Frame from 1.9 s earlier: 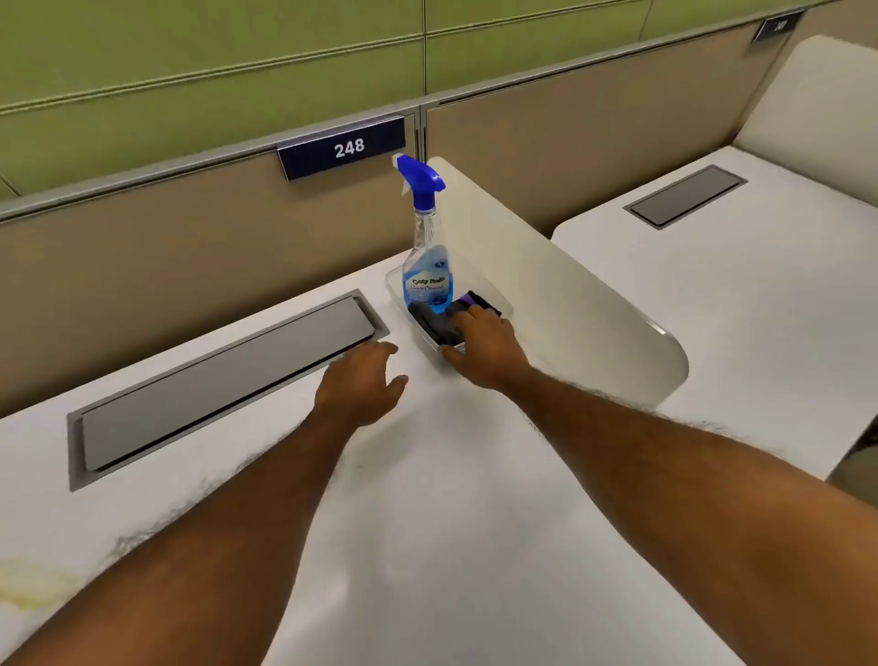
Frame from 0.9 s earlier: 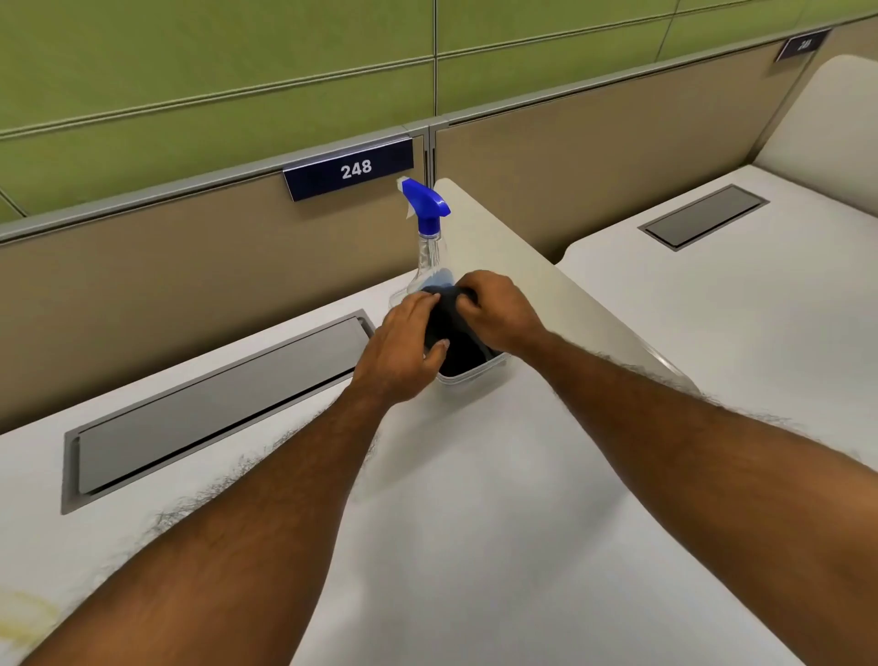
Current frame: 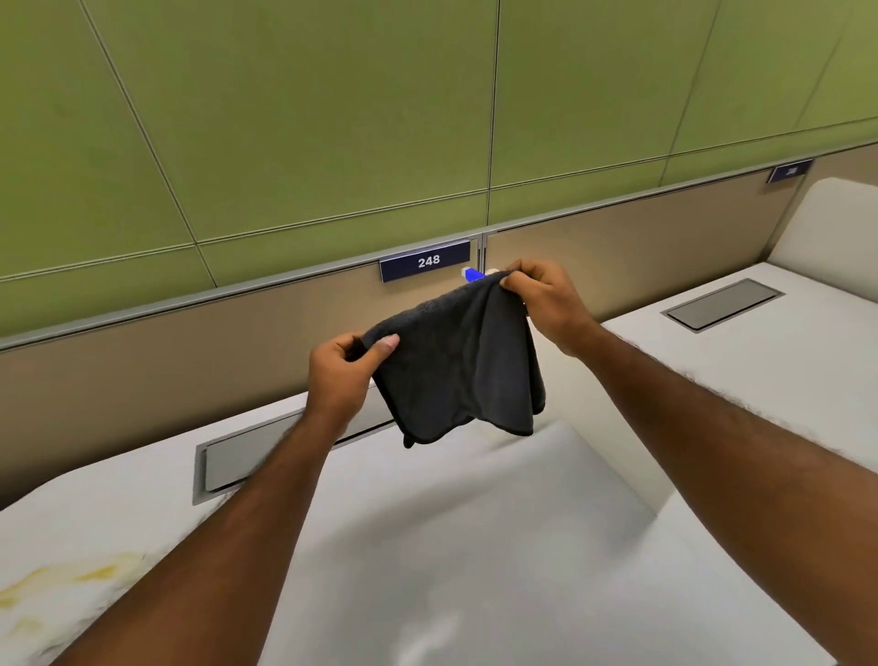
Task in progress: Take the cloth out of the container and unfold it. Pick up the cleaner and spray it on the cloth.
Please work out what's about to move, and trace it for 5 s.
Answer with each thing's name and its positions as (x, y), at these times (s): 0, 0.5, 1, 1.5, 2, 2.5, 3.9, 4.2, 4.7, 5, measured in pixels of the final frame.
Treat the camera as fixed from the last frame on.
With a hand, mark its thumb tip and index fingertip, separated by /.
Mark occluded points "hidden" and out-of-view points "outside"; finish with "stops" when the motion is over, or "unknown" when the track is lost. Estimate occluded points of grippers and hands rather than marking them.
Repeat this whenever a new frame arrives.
dark gray and purple cloth: (456, 360) (399, 432) (385, 446) (369, 423) (363, 411) (352, 418) (347, 474) (345, 466) (359, 453) (366, 448)
blue cleaner spray bottle: (473, 276) (473, 276) (473, 276) (473, 276) (470, 334) (473, 317) (454, 604) (473, 587) (479, 569) (498, 535)
left hand: (392, 337)/(390, 342) (336, 368)/(330, 339) (324, 342)/(330, 317) (338, 346)/(347, 323) (326, 340)/(335, 315) (310, 337)/(319, 313) (295, 373)/(304, 347) (293, 366)/(301, 341) (307, 355)/(322, 325) (321, 350)/(336, 322)
right hand: (505, 279)/(495, 291) (473, 347)/(461, 359) (451, 386)/(446, 388) (482, 357)/(494, 352) (460, 309)/(473, 303) (467, 286)/(474, 257) (405, 532)/(407, 511) (416, 530)/(423, 517) (437, 522)/(437, 502) (470, 485)/(466, 458)

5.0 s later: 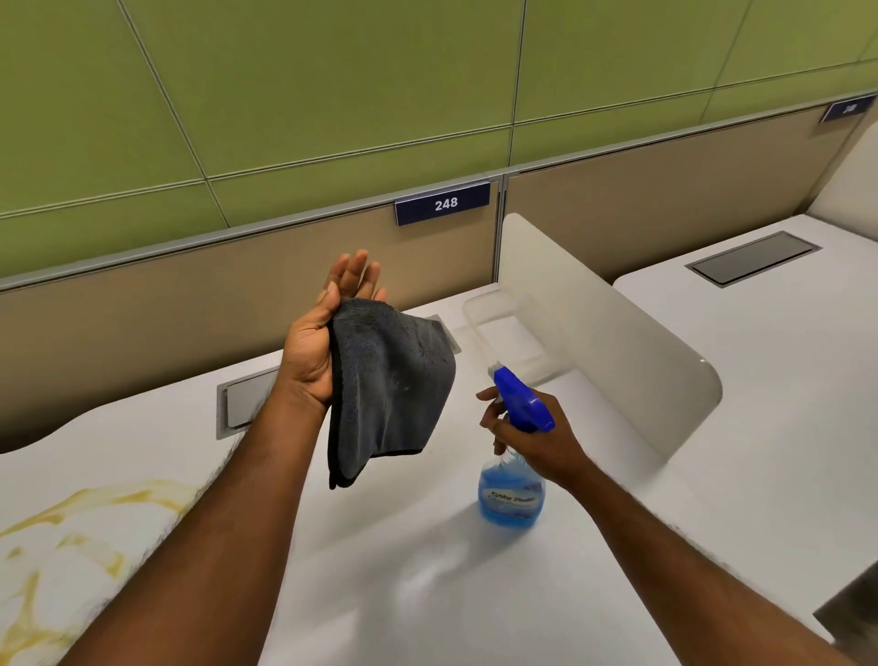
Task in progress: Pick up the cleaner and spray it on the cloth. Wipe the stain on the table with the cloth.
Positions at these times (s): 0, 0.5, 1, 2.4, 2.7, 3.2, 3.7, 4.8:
dark gray and purple cloth: (387, 383) (410, 388) (415, 399) (213, 610) (166, 643) (119, 613) outside outside
blue cleaner spray bottle: (514, 470) (552, 396) (567, 382) stops
left hand: (341, 285)/(356, 257) (368, 295)/(379, 268) (377, 308)/(388, 283) (94, 566)/(125, 534) outside/(80, 620) outside/(13, 636) outside outside
right hand: (488, 422)/(485, 397) (542, 348)/(547, 328) (578, 385)/(604, 366) (230, 560)/(237, 513) (156, 605)/(180, 539) (192, 549)/(182, 534) (287, 638)/(266, 632) outside

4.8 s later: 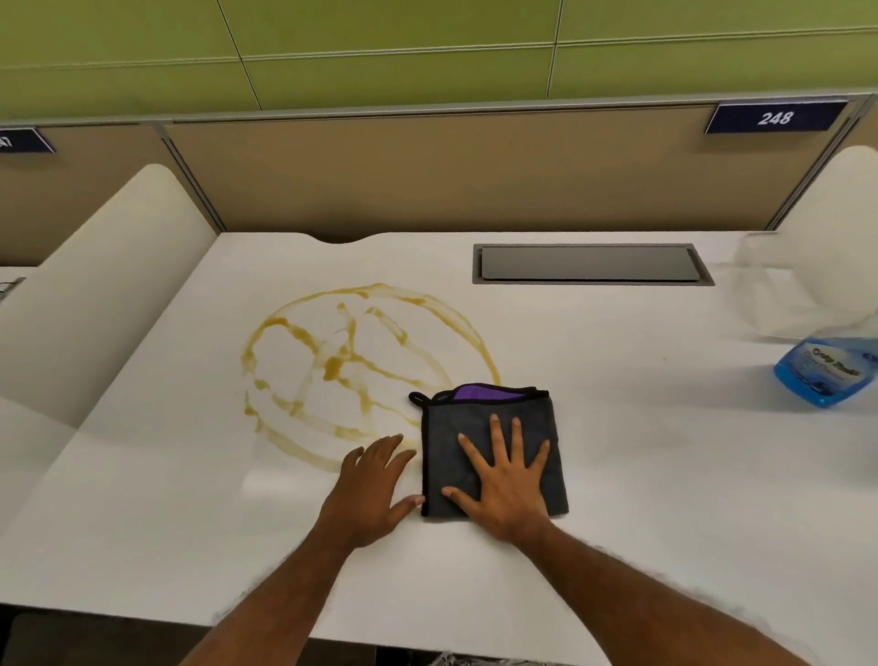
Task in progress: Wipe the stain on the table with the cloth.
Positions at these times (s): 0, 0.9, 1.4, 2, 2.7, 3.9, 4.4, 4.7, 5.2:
dark gray and purple cloth: (491, 452) (442, 423) (430, 424) (424, 436) (424, 430) (385, 435) (362, 448) (319, 428) (331, 419)
left hand: (420, 493)/(410, 449) (327, 481)/(326, 441) (292, 481)/(287, 445) (235, 477)/(230, 451) (233, 481)/(230, 449) (234, 480)/(229, 447) (222, 476)/(226, 444) (207, 449)/(207, 420) (198, 444)/(196, 411)
right hand: (445, 485)/(466, 431) (387, 443)/(416, 401) (382, 448)/(407, 402) (380, 468)/(404, 416) (371, 450)/(407, 405) (331, 448)/(369, 407) (312, 467)/(349, 423) (264, 448)/(302, 407) (273, 421)/(327, 389)

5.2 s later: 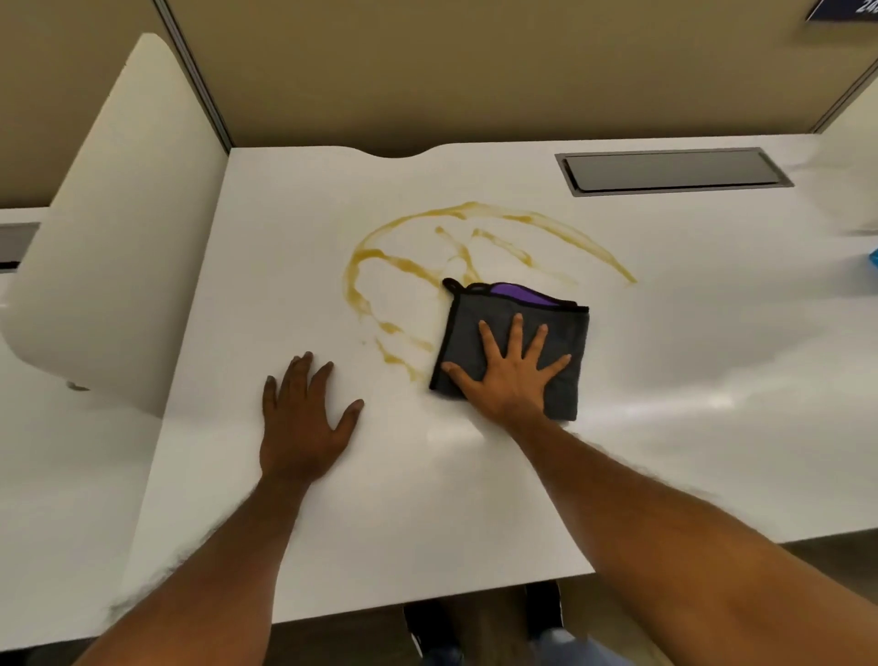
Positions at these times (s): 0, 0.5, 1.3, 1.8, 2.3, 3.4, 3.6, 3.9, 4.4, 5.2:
dark gray and purple cloth: (512, 352) (510, 350) (428, 336) (460, 312) (459, 308) (410, 351) (390, 324) (389, 320) (366, 297) (383, 269)
left hand: (354, 404)/(324, 367) (352, 403)/(324, 368) (351, 401)/(327, 365) (348, 400)/(321, 361) (344, 397)/(326, 364) (327, 397)/(306, 364) (327, 397)/(305, 363) (324, 399)/(304, 364) (325, 398)/(304, 364) (322, 338)/(302, 314)
right hand: (446, 364)/(483, 321) (449, 370)/(479, 319) (370, 370)/(387, 316) (396, 329)/(426, 288) (407, 334)/(426, 292) (370, 393)/(369, 340) (345, 362)/(347, 313) (344, 357)/(347, 310) (319, 330)/(326, 289) (338, 293)/(349, 257)

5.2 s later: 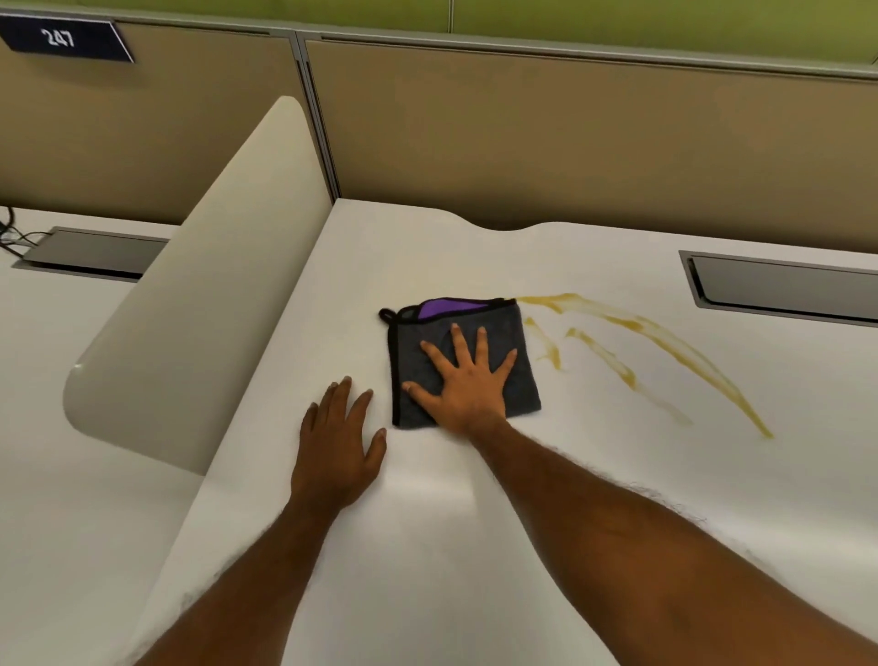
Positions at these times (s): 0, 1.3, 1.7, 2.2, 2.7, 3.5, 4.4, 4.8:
dark gray and purple cloth: (461, 363) (501, 372) (491, 360) (515, 320) (546, 315) (544, 350) (518, 391) (550, 393)
left hand: (379, 431)/(365, 393) (404, 374)/(389, 353) (404, 374)/(390, 350) (407, 369)/(392, 348) (406, 370)/(390, 348) (407, 368)/(391, 347) (406, 370)/(390, 348) (411, 376)/(391, 350)
right hand: (407, 383)/(427, 340) (453, 392)/(469, 348) (446, 383)/(458, 339) (467, 332)/(487, 299) (496, 322)/(520, 293) (503, 371)/(517, 329) (471, 418)/(488, 368) (497, 413)/(518, 367)

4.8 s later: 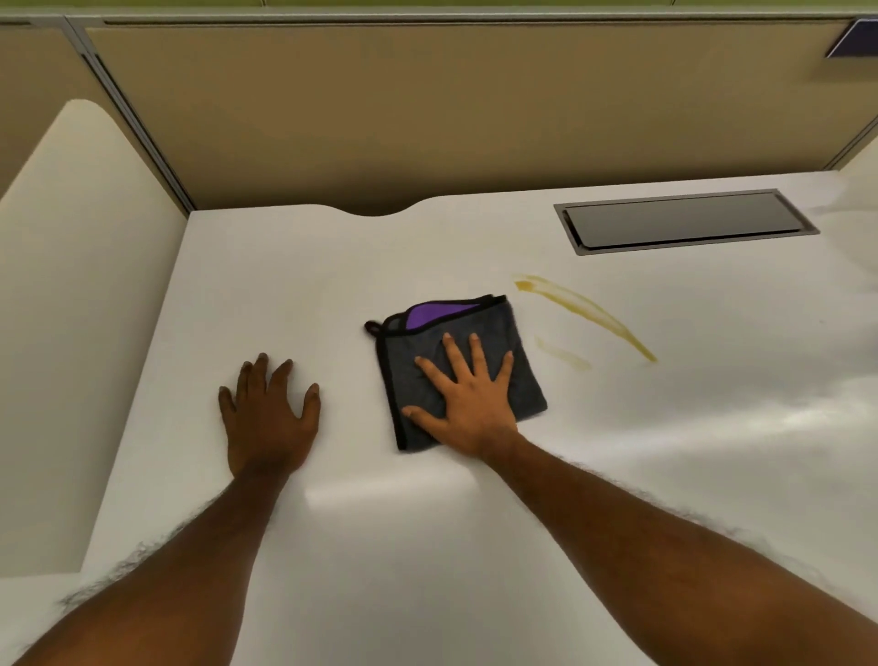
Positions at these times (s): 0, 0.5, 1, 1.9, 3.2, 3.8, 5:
dark gray and purple cloth: (457, 371) (499, 346) (550, 321) (576, 316) (681, 369) (552, 403) (533, 542)
left hand: (311, 391)/(285, 367) (327, 396)/(305, 365) (432, 366)/(414, 336) (453, 362)/(437, 328) (448, 396)/(429, 367) (374, 481)/(355, 439) (463, 551)/(443, 499)
right hand: (408, 406)/(422, 353) (443, 371)/(462, 322) (499, 335)/(521, 297) (533, 334)/(545, 294) (626, 377)/(649, 342) (489, 417)/(519, 372) (479, 592)/(489, 505)

